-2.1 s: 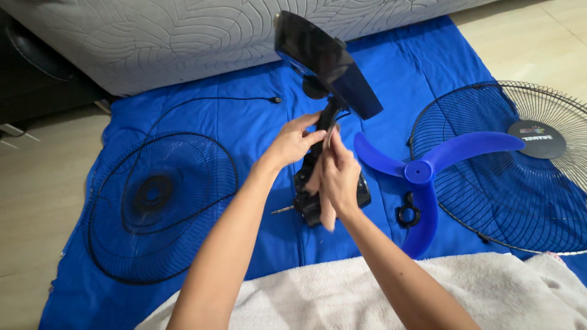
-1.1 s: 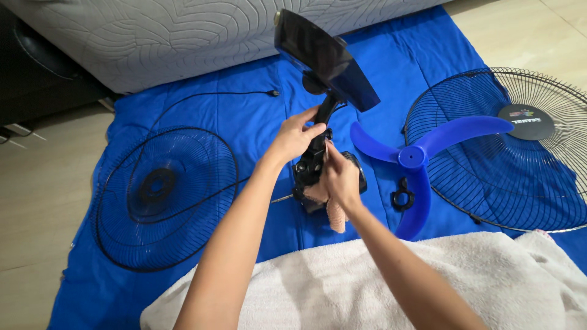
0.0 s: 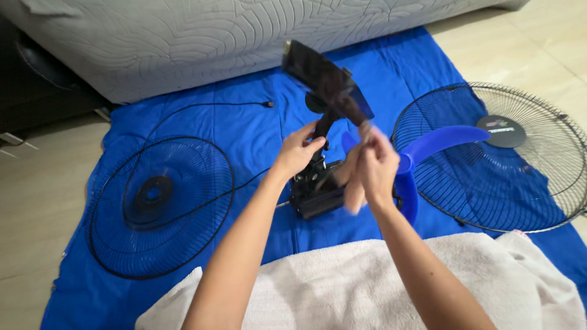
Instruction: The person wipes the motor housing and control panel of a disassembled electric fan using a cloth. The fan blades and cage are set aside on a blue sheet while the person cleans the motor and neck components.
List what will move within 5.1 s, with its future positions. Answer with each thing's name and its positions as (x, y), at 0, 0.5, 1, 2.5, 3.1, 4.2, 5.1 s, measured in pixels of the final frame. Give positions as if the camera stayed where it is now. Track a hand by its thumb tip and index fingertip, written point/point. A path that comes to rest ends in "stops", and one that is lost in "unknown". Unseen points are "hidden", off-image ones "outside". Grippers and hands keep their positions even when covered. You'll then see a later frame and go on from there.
black fan body with motor, neck and control base: (320, 136) (313, 138) (312, 139) (263, 170) (260, 169) (230, 174) (230, 170)
pink cleaning cloth: (353, 181) (355, 169) (362, 158) (330, 205) (328, 202) (315, 219) (308, 200)
left hand: (323, 140)/(322, 121) (321, 172)/(301, 146) (305, 168)/(299, 142) (272, 183)/(271, 184) (269, 166)/(266, 166) (244, 171)/(228, 172) (249, 175)/(231, 179)
right hand: (369, 148)/(366, 131) (319, 104)/(345, 72) (343, 96)/(371, 79) (332, 164)/(347, 171) (330, 163)/(342, 165) (298, 192)/(307, 208) (274, 208)/(274, 181)

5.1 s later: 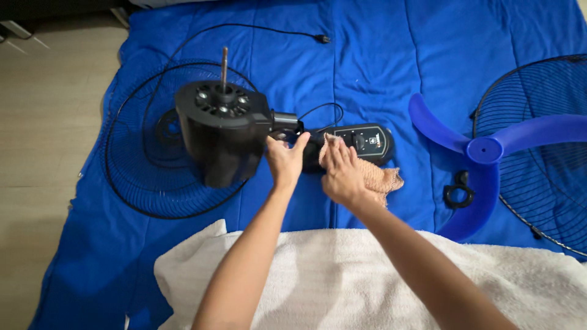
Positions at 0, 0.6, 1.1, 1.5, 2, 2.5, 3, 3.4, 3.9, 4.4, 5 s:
pink cleaning cloth: (369, 174) (371, 177) (355, 175) (357, 177) (359, 174) (346, 176) (372, 173) (367, 177) (368, 177) (375, 170) (374, 172)
left hand: (306, 134)/(282, 135) (308, 134)/(279, 128) (307, 133)/(280, 127) (307, 133)/(279, 125) (306, 133)/(279, 127) (306, 133)/(279, 128) (305, 135)/(279, 131) (305, 134)/(279, 130) (304, 133)/(276, 130) stops
right hand: (325, 176)/(330, 144) (334, 171)/(334, 146) (333, 150)/(331, 127) (332, 151)/(331, 128) (334, 161)/(332, 140) (348, 183)/(341, 158) (380, 153)/(381, 133) (375, 180)/(376, 150) (380, 181)/(382, 153) (386, 148)/(388, 127) (364, 143)/(350, 129)

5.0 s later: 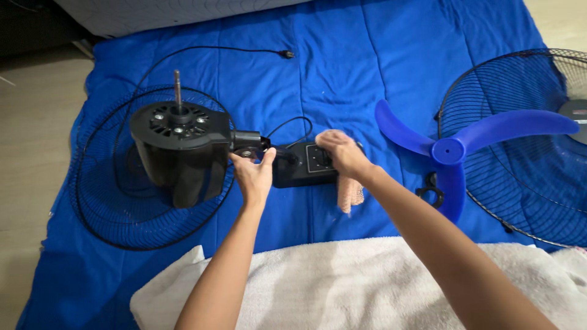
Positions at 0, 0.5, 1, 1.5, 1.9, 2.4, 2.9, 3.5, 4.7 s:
black fan body with motor, neck and control base: (246, 142) (248, 143) (249, 144) (249, 145) (251, 142) (249, 142) (250, 141) (251, 139) (251, 98)
pink cleaning cloth: (347, 182) (335, 183) (334, 181) (340, 183) (346, 185) (336, 188) (331, 188) (364, 192) (361, 138)
left hand: (273, 149)/(244, 145) (273, 151)/(244, 147) (275, 153)/(247, 147) (275, 153)/(246, 147) (276, 150)/(246, 144) (275, 148)/(248, 146) (274, 149)/(248, 147) (274, 147)/(243, 145) (271, 102)/(252, 102)
right hand: (334, 154)/(319, 141) (303, 160)/(292, 152) (305, 160)/(294, 153) (327, 170)/(313, 152) (315, 189)/(296, 172) (303, 195)/(287, 177) (283, 190)/(273, 176) (369, 188)/(349, 179) (360, 110)/(370, 85)

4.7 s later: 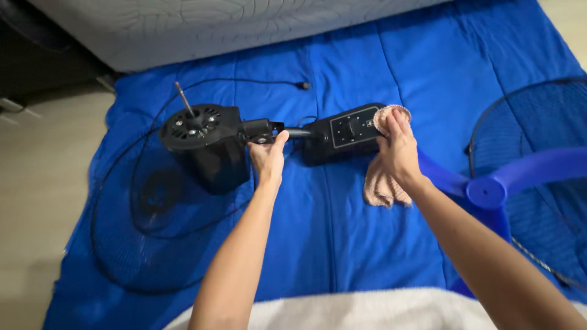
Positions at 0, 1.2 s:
black fan body with motor, neck and control base: (265, 131) (284, 87)
pink cleaning cloth: (383, 170) (393, 78)
left hand: (285, 134)/(266, 134) (299, 89)/(289, 91)
right hand: (381, 140)/(391, 114) (395, 72)/(390, 60)

